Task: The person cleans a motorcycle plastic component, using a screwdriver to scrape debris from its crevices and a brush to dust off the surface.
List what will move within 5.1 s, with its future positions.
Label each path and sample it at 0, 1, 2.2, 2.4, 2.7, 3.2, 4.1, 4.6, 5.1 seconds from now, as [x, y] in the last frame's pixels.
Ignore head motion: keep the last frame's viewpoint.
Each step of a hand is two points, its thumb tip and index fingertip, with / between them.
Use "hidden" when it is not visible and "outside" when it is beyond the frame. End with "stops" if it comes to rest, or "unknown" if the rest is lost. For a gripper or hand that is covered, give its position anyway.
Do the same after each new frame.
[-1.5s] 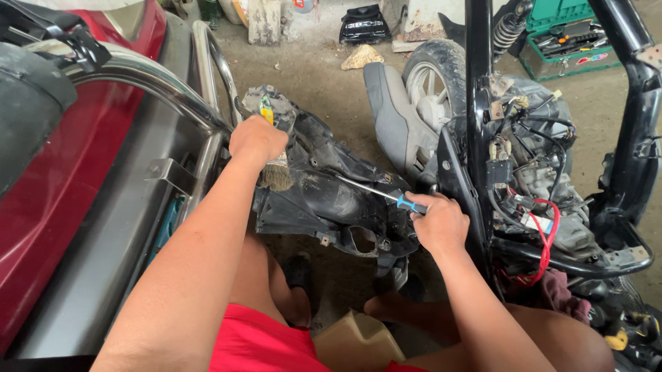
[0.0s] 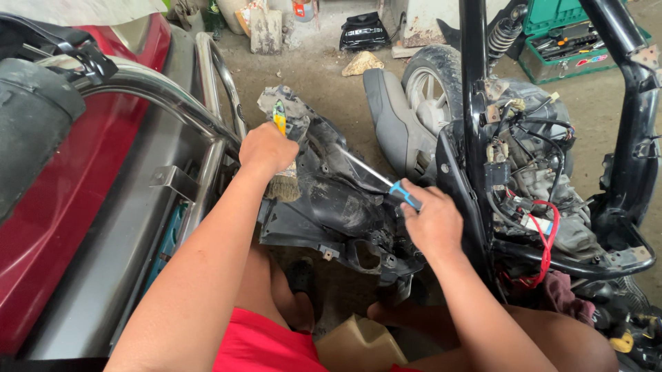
blue and black screwdriver: [395, 189] [417, 167] [440, 180] [439, 180] [432, 181] [425, 183] [429, 184] [423, 186] [431, 184]
right hand: [404, 209]/[402, 184] [442, 175]/[450, 161] [456, 165]/[468, 167] [452, 165]/[468, 167] [442, 168]/[461, 168] [436, 170]/[454, 168] [439, 170]/[461, 172] [433, 172]/[453, 172] [439, 169]/[461, 172]

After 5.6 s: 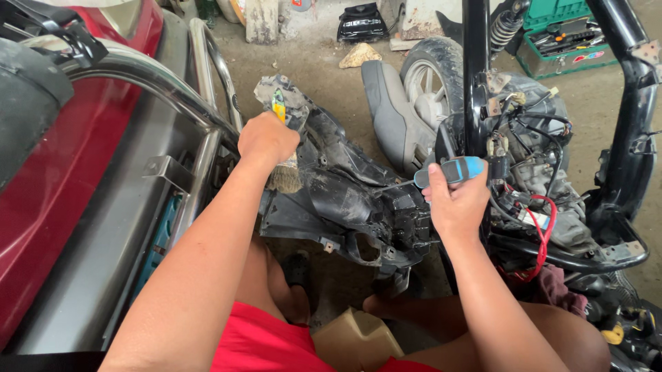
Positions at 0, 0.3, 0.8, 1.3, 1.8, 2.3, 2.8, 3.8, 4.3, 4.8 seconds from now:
blue and black screwdriver: [424, 179] [416, 176] [402, 187] [403, 183] [429, 185] [423, 179] [425, 180] [440, 171] stops
yellow-handled paintbrush: [282, 142] [283, 143] [281, 143] [283, 143] [282, 144] [280, 143] [264, 143] [305, 127] [310, 128] [315, 123]
dusty black plastic motorcycle panel: [338, 196] [338, 198] [338, 198] [340, 198] [339, 198] [336, 198] [322, 197] [343, 184] [345, 185] [350, 188]
left hand: [285, 138]/[278, 135] [285, 139]/[278, 135] [283, 138]/[275, 135] [284, 139]/[277, 136] [285, 137]/[277, 134] [280, 138]/[273, 134] [273, 135]/[262, 127] [312, 130]/[302, 120] [315, 131]/[307, 121] [318, 127]/[312, 119]
right hand: [435, 166]/[455, 167] [429, 175]/[442, 163] [422, 211]/[415, 189] [414, 193]/[419, 177] [445, 175]/[458, 164] [437, 169]/[451, 161] [438, 174]/[451, 163] [450, 161]/[459, 160] [452, 157]/[463, 158] [451, 155]/[464, 155]

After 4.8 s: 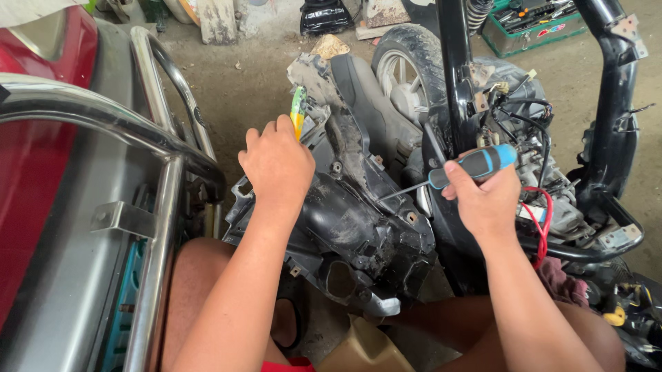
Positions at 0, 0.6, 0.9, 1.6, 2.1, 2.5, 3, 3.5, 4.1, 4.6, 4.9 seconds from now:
blue and black screwdriver: [440, 179] [439, 183] [437, 184] [449, 184] [459, 184] [459, 190] [456, 188] [459, 190] [452, 189] [451, 185] [448, 182]
yellow-handled paintbrush: [292, 142] [294, 143] [294, 143] [289, 152] [277, 160] stops
left hand: [295, 146]/[287, 137] [291, 143]/[286, 135] [293, 149]/[285, 136] [289, 158]/[277, 143] [277, 163]/[265, 146] stops
right hand: [450, 165]/[463, 163] [442, 173]/[455, 172] [438, 178]/[452, 174] [450, 170]/[468, 174] [464, 168]/[482, 171] [463, 170]/[482, 172] [462, 171]/[479, 172] [462, 171]/[482, 174] [456, 172]/[476, 176] [451, 174]/[467, 174] [450, 174]/[466, 171]

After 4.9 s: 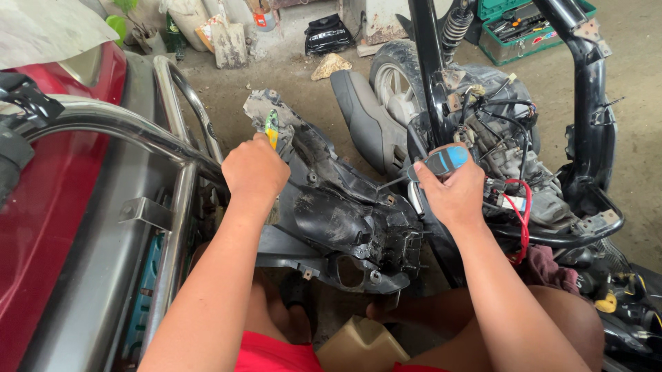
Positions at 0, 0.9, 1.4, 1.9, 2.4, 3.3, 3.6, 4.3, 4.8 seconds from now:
blue and black screwdriver: [418, 172] [402, 188] [394, 188] [388, 184] [389, 188] [386, 181] [383, 183] [373, 184] [359, 186]
yellow-handled paintbrush: [271, 161] [266, 166] [272, 163] [275, 162] [276, 163] [266, 163] [252, 167] [252, 173] [263, 165]
dusty black plastic motorcycle panel: [329, 214] [322, 215] [324, 217] [326, 216] [327, 216] [326, 213] [318, 214] [315, 206] [317, 203]
left hand: [270, 161]/[260, 151] [263, 161]/[254, 153] [269, 162]/[260, 151] [272, 161]/[264, 151] [274, 162]/[265, 150] [266, 155]/[259, 152] [268, 158]/[262, 157] [265, 162]/[262, 165] [270, 156]/[265, 158]
right hand: [419, 164]/[433, 161] [413, 192]/[412, 175] [405, 196]/[402, 179] [401, 195]/[398, 177] [396, 194]/[394, 178] [392, 187]/[397, 172] [390, 189]/[394, 176] [384, 196]/[395, 177] [370, 200]/[380, 182]

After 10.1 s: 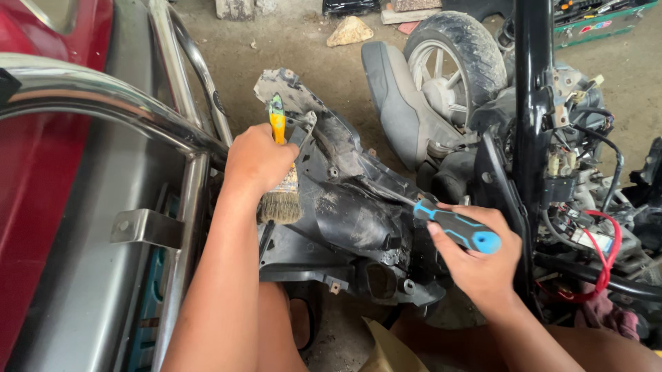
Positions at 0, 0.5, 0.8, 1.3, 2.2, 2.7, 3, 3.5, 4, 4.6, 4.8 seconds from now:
right hand: [432, 226]/[453, 210] [433, 228]/[454, 211] [433, 227]/[452, 210] [443, 221]/[467, 206] [432, 229]/[452, 212] [429, 230]/[448, 213] stops

